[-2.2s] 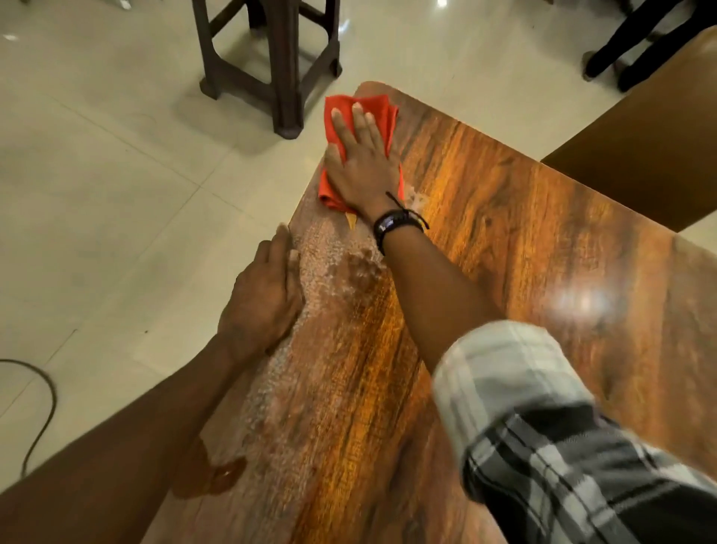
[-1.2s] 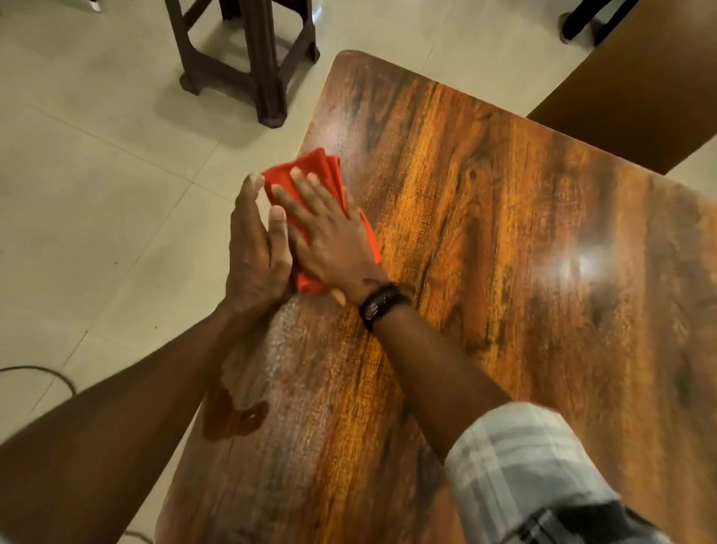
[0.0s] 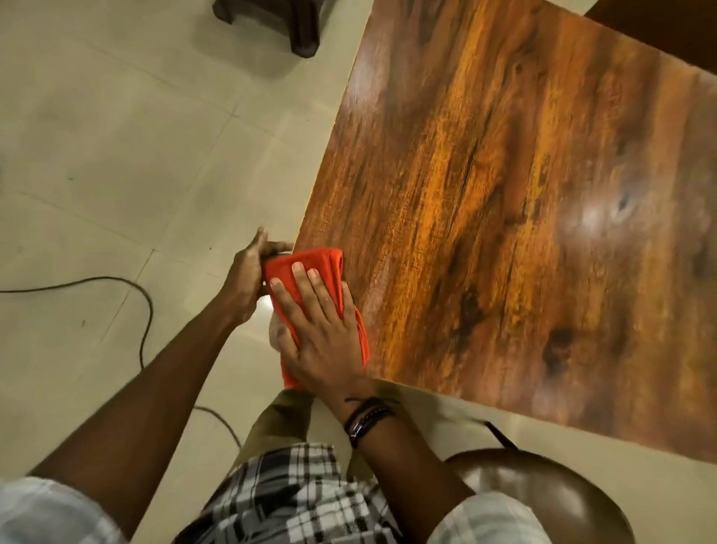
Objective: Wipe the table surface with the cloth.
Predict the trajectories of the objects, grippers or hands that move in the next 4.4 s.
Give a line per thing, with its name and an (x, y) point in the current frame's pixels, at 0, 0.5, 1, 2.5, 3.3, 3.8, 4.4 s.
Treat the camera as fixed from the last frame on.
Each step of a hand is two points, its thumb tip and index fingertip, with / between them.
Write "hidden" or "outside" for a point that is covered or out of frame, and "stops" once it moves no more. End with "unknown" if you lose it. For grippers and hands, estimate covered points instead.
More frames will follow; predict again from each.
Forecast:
red cloth: (316, 312) (478, 323) (352, 306) outside outside outside outside
left hand: (264, 227)/(294, 250) (270, 286)/(296, 297) (257, 312)/(252, 289) outside/(691, 275) outside outside outside
right hand: (285, 322)/(283, 279) (457, 320)/(475, 284) (320, 307)/(331, 265) outside outside outside outside

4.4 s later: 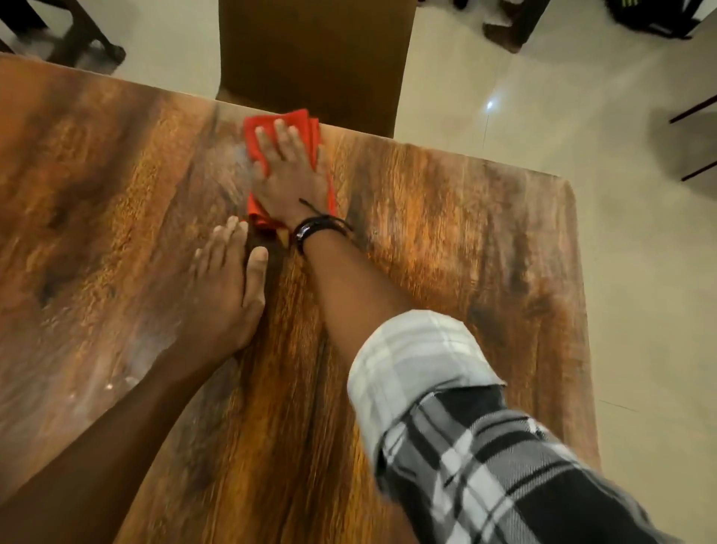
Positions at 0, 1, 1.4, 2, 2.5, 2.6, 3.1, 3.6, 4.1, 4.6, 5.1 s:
red cloth: (288, 166) (359, 163) (554, 200) (440, 234) (542, 336) (531, 452) (489, 377) outside outside outside (569, 356)
left hand: (256, 251)/(240, 221) (318, 251)/(302, 224) (384, 280)/(361, 247) (388, 284)/(363, 240) (401, 323)/(383, 289) (410, 379)/(395, 342) outside/(359, 538) outside outside outside outside/(449, 515)
right hand: (256, 165)/(262, 131) (337, 160)/(346, 128) (536, 190)/(546, 170) (410, 242)/(406, 206) (522, 345)/(517, 301) (503, 465)/(496, 413) (463, 383)/(459, 339) outside outside outside (550, 363)/(549, 319)

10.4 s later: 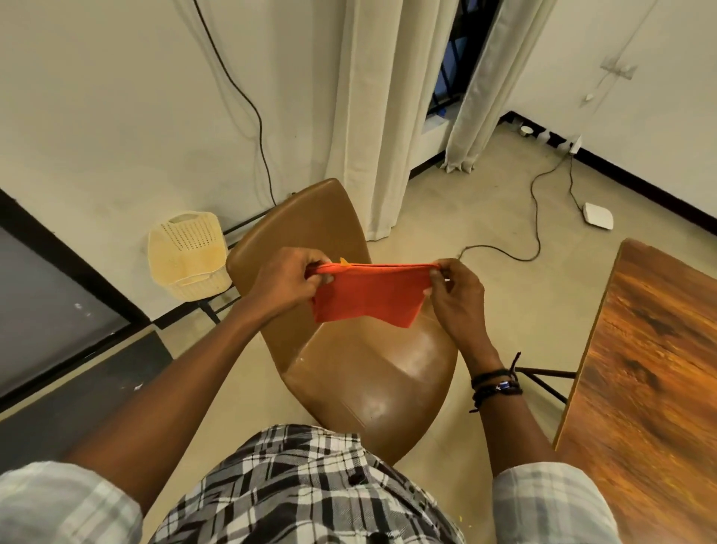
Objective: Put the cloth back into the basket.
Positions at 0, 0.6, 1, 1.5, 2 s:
red cloth: (372, 292) (246, 248) (147, 193) (175, 231) (175, 241)
left hand: (328, 277)/(335, 270) (196, 235)/(198, 224) (88, 174)/(91, 168) (138, 218)/(145, 221) (140, 260)/(144, 257)
right hand: (434, 270)/(428, 269) (284, 238)/(292, 207) (181, 164)/(179, 161) (204, 216)/(204, 218) (217, 252)/(217, 249)

